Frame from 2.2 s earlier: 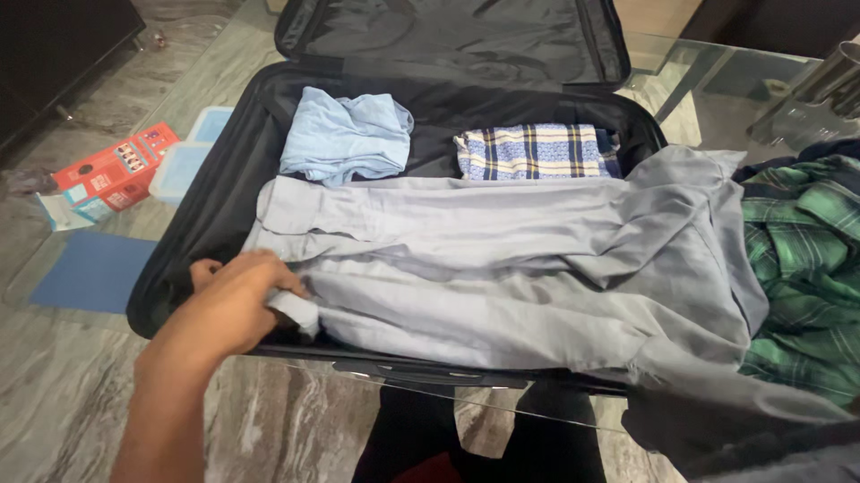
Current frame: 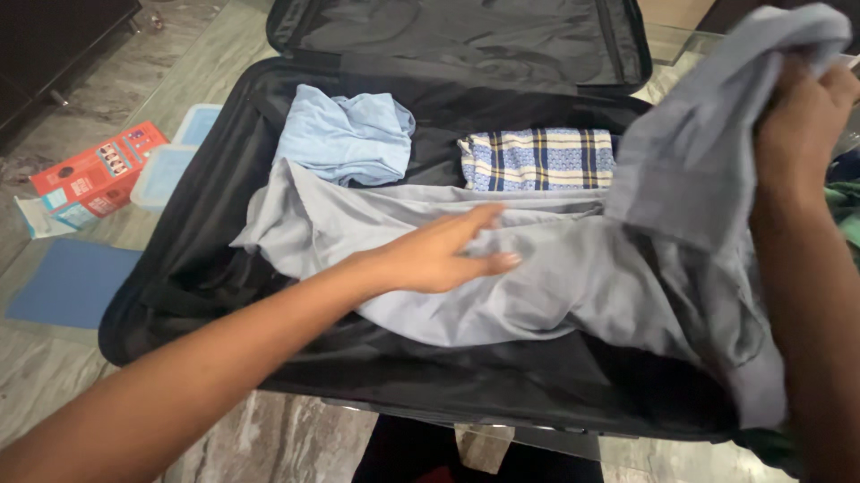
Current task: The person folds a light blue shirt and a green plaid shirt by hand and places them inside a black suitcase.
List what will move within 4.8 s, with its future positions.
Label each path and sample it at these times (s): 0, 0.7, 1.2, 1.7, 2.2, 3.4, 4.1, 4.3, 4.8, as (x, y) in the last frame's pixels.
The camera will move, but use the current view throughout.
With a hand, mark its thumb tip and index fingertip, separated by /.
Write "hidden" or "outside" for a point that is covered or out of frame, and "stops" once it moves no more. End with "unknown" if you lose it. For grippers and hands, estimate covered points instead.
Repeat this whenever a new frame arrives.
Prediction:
left hand: (509, 274)/(498, 202) (483, 60)/(483, 92) (346, 179)/(320, 188) (326, 277)/(350, 238) (325, 178)/(344, 175) (476, 299)/(492, 237) (427, 267)/(423, 214) (401, 272)/(403, 213) (380, 273)/(380, 208)

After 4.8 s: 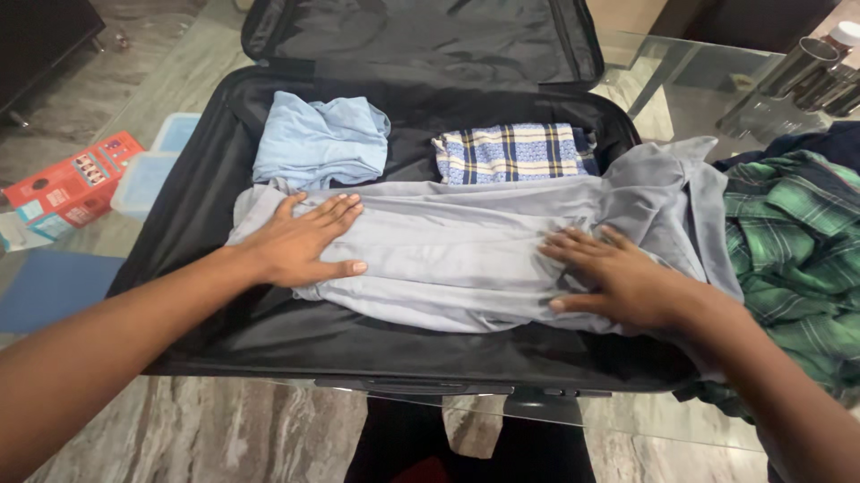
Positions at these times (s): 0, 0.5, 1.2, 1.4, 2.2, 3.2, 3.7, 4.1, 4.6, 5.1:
pale grey-blue button shirt: (481, 252) (488, 251) (489, 244) (489, 245) (490, 240) (490, 242) (491, 241) (487, 245) (481, 244) (493, 239)
left hand: (357, 269)/(354, 206) (424, 294)/(432, 224) (672, 344)/(683, 213) (656, 335)/(646, 300) (621, 271)/(611, 210) (617, 268)/(607, 204) (628, 315)/(629, 236) (617, 277)/(601, 199) (593, 285)/(567, 209) (561, 197)/(577, 176)
right hand: (555, 315)/(536, 242) (699, 372)/(680, 311) (763, 284)/(725, 268) (742, 318)/(726, 294) (772, 189)/(778, 191) (703, 230)/(706, 205) (792, 294)/(781, 328) (686, 297)/(696, 284) (707, 261)/(769, 239) (703, 213)/(758, 160)

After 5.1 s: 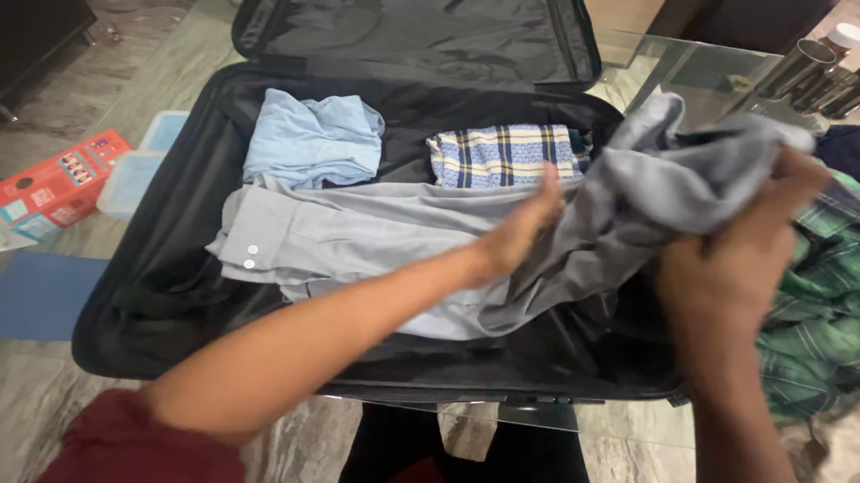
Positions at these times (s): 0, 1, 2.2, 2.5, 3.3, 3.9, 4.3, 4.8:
pale grey-blue button shirt: (490, 241) (426, 266) (435, 271) (435, 259) (441, 256) (419, 251) (411, 267) (391, 263)
left hand: (559, 200)/(575, 178) (514, 200)/(495, 160) (505, 176)/(455, 120) (464, 156)/(457, 165) (510, 277)/(492, 227) (495, 276)/(486, 243) (443, 164)/(457, 171) (449, 165)/(440, 190)
right hand: (700, 219)/(755, 166) (473, 303)/(447, 244) (551, 245)/(571, 202) (548, 242)/(583, 204) (564, 238)/(570, 220) (519, 199)/(527, 166) (473, 205)/(467, 186) (424, 226)/(423, 212)

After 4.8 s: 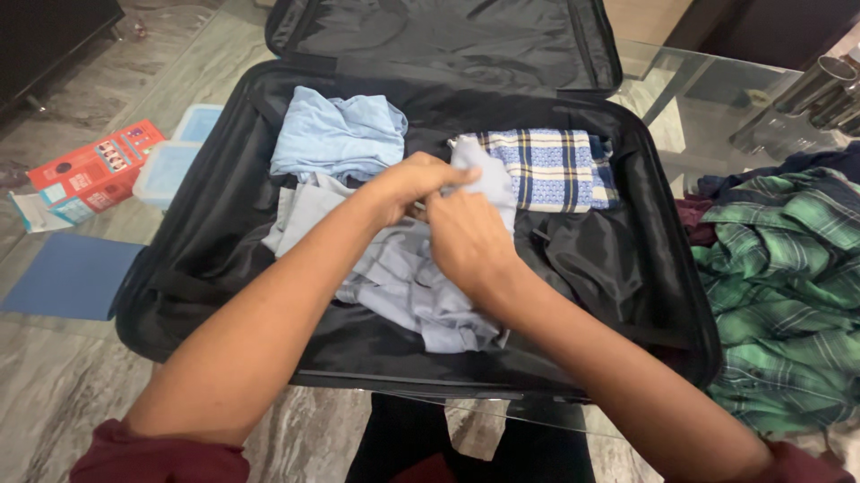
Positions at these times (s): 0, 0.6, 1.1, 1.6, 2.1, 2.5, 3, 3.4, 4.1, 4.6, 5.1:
pale grey-blue button shirt: (410, 259) (408, 257) (406, 256) (407, 258) (459, 254) (494, 245) (420, 272) (414, 278) (416, 278) stops
left hand: (471, 165)/(459, 189) (445, 195)/(427, 161) (470, 216)/(483, 188) (457, 300)/(472, 198) (506, 305)/(500, 204) (509, 325)/(496, 236) (416, 186)/(401, 165) (411, 304)/(433, 206) (407, 299)/(434, 205) (412, 304)/(438, 208) (424, 296)/(432, 187)
right hand: (445, 223)/(444, 210) (429, 260)/(454, 193) (429, 266)/(442, 208) (474, 242)/(492, 251) (520, 236)/(531, 215) (535, 214)/(559, 165) (426, 208)/(431, 181) (418, 274)/(430, 221) (420, 281)/(434, 223) (439, 266)/(466, 199) (444, 251)/(467, 212)

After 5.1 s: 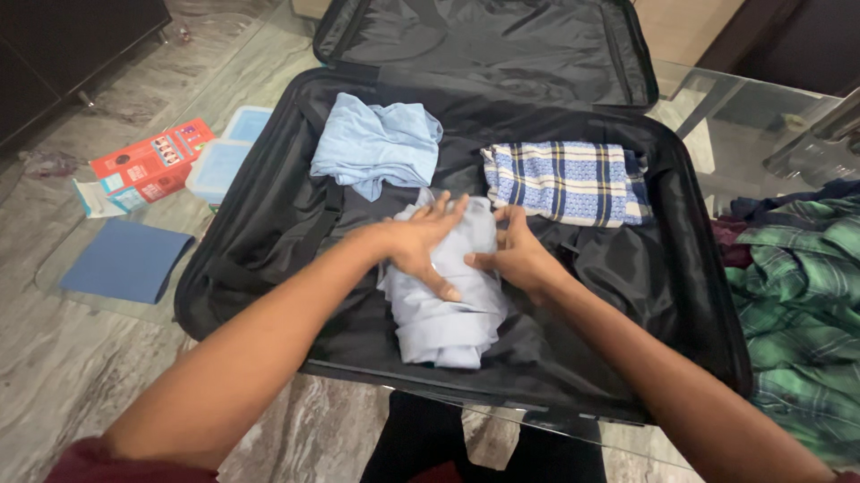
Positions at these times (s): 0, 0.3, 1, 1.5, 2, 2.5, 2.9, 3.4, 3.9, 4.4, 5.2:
pale grey-blue button shirt: (446, 282) (459, 262) (485, 207) (486, 193) (450, 166) (449, 181) (454, 176) (456, 184) (451, 187) (457, 189) (459, 181)
left hand: (447, 302)/(460, 195) (450, 239)/(431, 150) (449, 202)/(456, 179) (471, 211)/(479, 221) (447, 175)/(484, 216) (458, 151)/(449, 205) (454, 201)/(433, 153) (460, 209)/(431, 155) (463, 229)/(432, 162) (464, 231)/(433, 161) (440, 225)/(447, 155)
right hand: (469, 258)/(493, 220) (485, 247)/(493, 188) (529, 226)/(523, 197) (525, 156)/(525, 122) (459, 110)/(437, 91) (447, 128)/(435, 100) (455, 123)/(450, 104) (439, 153)/(450, 132) (432, 166)/(449, 135) (444, 163)/(453, 127) (454, 145)/(471, 142)

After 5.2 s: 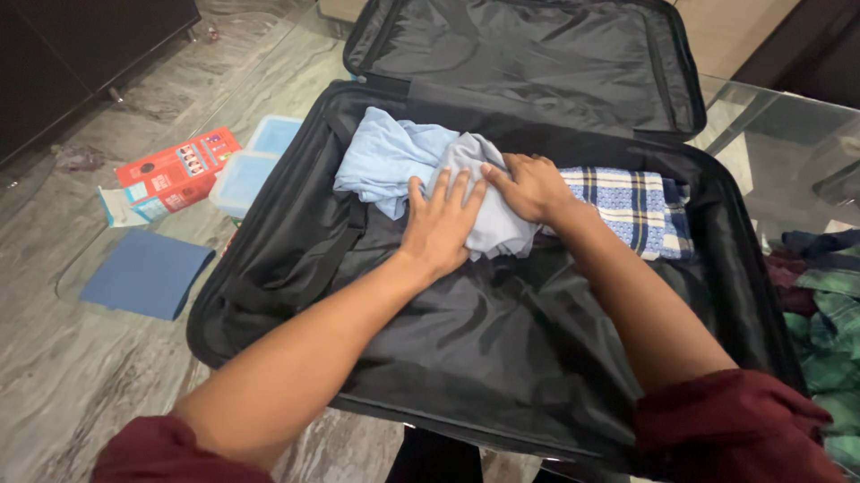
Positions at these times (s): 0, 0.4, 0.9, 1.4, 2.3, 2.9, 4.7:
green plaid shirt: (828, 338) (828, 338) (828, 338) (828, 338) (828, 338) outside outside
left hand: (469, 248)/(481, 179) (467, 256)/(475, 184) (479, 261)/(472, 181) (586, 286)/(586, 218) (813, 358)/(853, 326) outside (787, 23)/(803, 21)
right hand: (488, 168)/(504, 164) (472, 174)/(478, 136) (487, 174)/(483, 147) (651, 295)/(643, 250) outside outside outside

